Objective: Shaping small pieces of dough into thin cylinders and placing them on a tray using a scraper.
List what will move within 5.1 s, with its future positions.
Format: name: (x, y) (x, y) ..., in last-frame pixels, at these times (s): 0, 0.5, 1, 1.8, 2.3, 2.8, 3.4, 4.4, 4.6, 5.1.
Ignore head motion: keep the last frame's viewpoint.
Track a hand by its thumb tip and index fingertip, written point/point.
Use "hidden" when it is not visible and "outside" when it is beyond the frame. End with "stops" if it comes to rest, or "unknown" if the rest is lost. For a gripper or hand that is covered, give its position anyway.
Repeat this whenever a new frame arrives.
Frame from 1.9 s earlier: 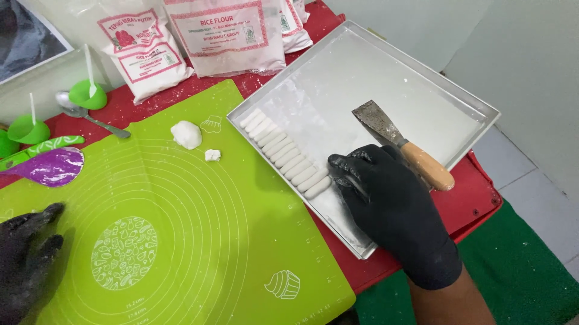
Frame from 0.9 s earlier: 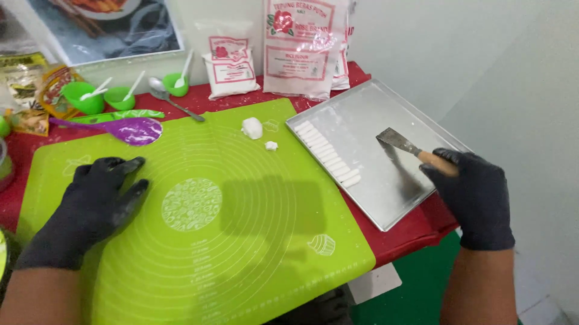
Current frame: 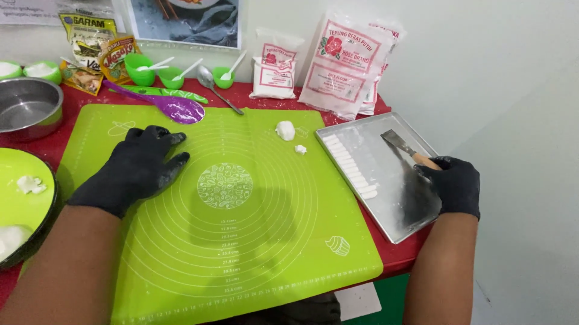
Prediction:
small white dough piece: (300, 149) (300, 149) (300, 149) (300, 149) (300, 149) (279, 151) (293, 151) stops
left hand: (187, 158)/(183, 135) (190, 158)/(182, 136) (202, 161)/(197, 134) (215, 158)/(204, 128) (208, 162)/(203, 132) (203, 155)/(196, 128) (204, 156)/(192, 128) (274, 198)/(268, 161) (275, 200)/(267, 162) (281, 205)/(274, 165)
right hand: (417, 162)/(427, 165) (395, 140)/(401, 127) (77, 198)/(35, 175) (107, 143)/(83, 118) (300, 146)/(303, 135) (280, 151)/(284, 142) (295, 151)/(297, 141) (318, 113)/(322, 110) (317, 114)/(322, 109) (328, 125)/(332, 117)

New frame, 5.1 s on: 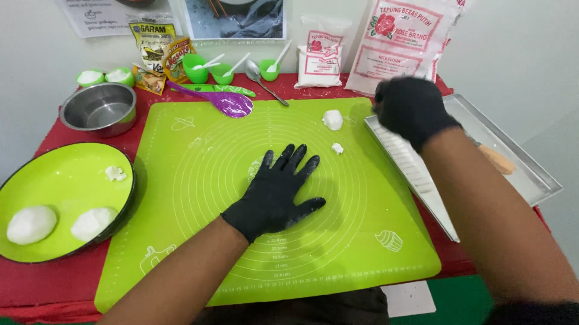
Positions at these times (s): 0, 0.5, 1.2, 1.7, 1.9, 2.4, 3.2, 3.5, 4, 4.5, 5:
small white dough piece: (337, 148) (337, 148) (337, 148) (310, 150) (299, 151) (271, 153) (256, 178) (255, 179) (289, 204) (267, 183) (269, 188)
left hand: (324, 201)/(317, 159) (332, 213)/(318, 160) (327, 210)/(314, 155) (263, 151)/(265, 132) (254, 149)/(258, 137) (260, 156)/(262, 133) stops
right hand: (375, 115)/(381, 106) (357, 220)/(345, 195) (358, 201)/(356, 177) (333, 147)/(331, 139) (328, 146)/(326, 142) (274, 155)/(275, 152) (265, 182)/(262, 177) (264, 180)/(262, 177) (286, 209)/(286, 196) (270, 185)/(268, 179) (275, 189)/(276, 185)

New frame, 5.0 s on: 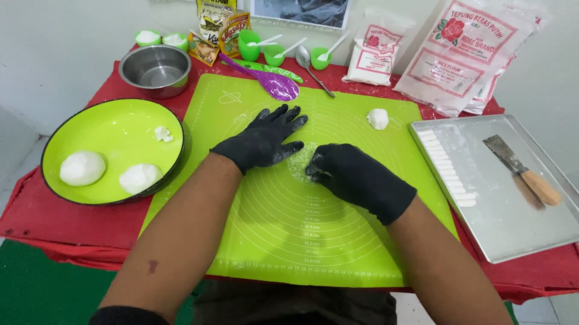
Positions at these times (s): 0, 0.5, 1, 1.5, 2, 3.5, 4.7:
small white dough piece: (312, 176) (323, 193) (326, 120) (323, 120) hidden hidden (162, 67)
left hand: (305, 144)/(307, 120) (304, 145)/(307, 121) (313, 109)/(322, 91) (319, 132)/(320, 110) (319, 126)/(316, 109) (317, 127)/(319, 112) (161, 70)/(155, 58)
right hand: (315, 179)/(317, 174) (320, 198)/(322, 192) (329, 128)/(330, 113) (323, 125)/(332, 112) (325, 126)/(329, 119) (321, 132)/(325, 119) (307, 156)/(301, 114)

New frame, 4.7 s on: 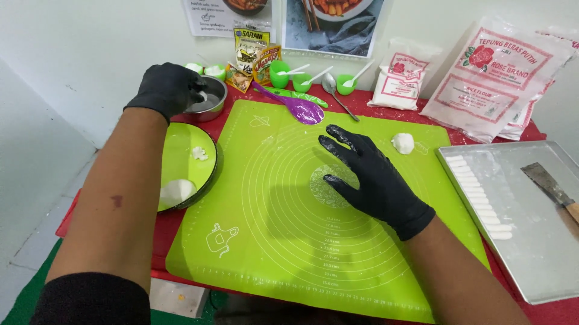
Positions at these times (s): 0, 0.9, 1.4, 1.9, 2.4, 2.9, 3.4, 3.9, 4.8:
small white dough piece: (202, 96) (208, 79) (212, 68) (354, 111) hidden hidden hidden hidden (315, 165)
left hand: (201, 97)/(197, 87) (195, 105)/(198, 90) (217, 76)/(209, 64) (340, 121)/(345, 97) (345, 144)/(346, 122) (320, 108)/(355, 110) (291, 102)/(328, 90) (298, 106)/(340, 105) (314, 104)/(357, 108)
right hand: (327, 179)/(322, 140) (326, 181)/(318, 145) (327, 180)/(322, 143) (347, 152)/(370, 110) (348, 144)/(351, 134) (317, 159)/(313, 144) (303, 183)/(299, 151) (318, 171)/(310, 166) (318, 169)/(318, 157)

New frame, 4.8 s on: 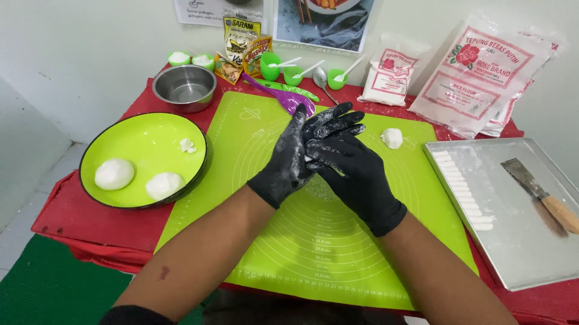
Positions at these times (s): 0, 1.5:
left hand: (308, 97)/(351, 102) (255, 90)/(307, 74)
right hand: (311, 163)/(312, 151) (294, 184)/(287, 156)

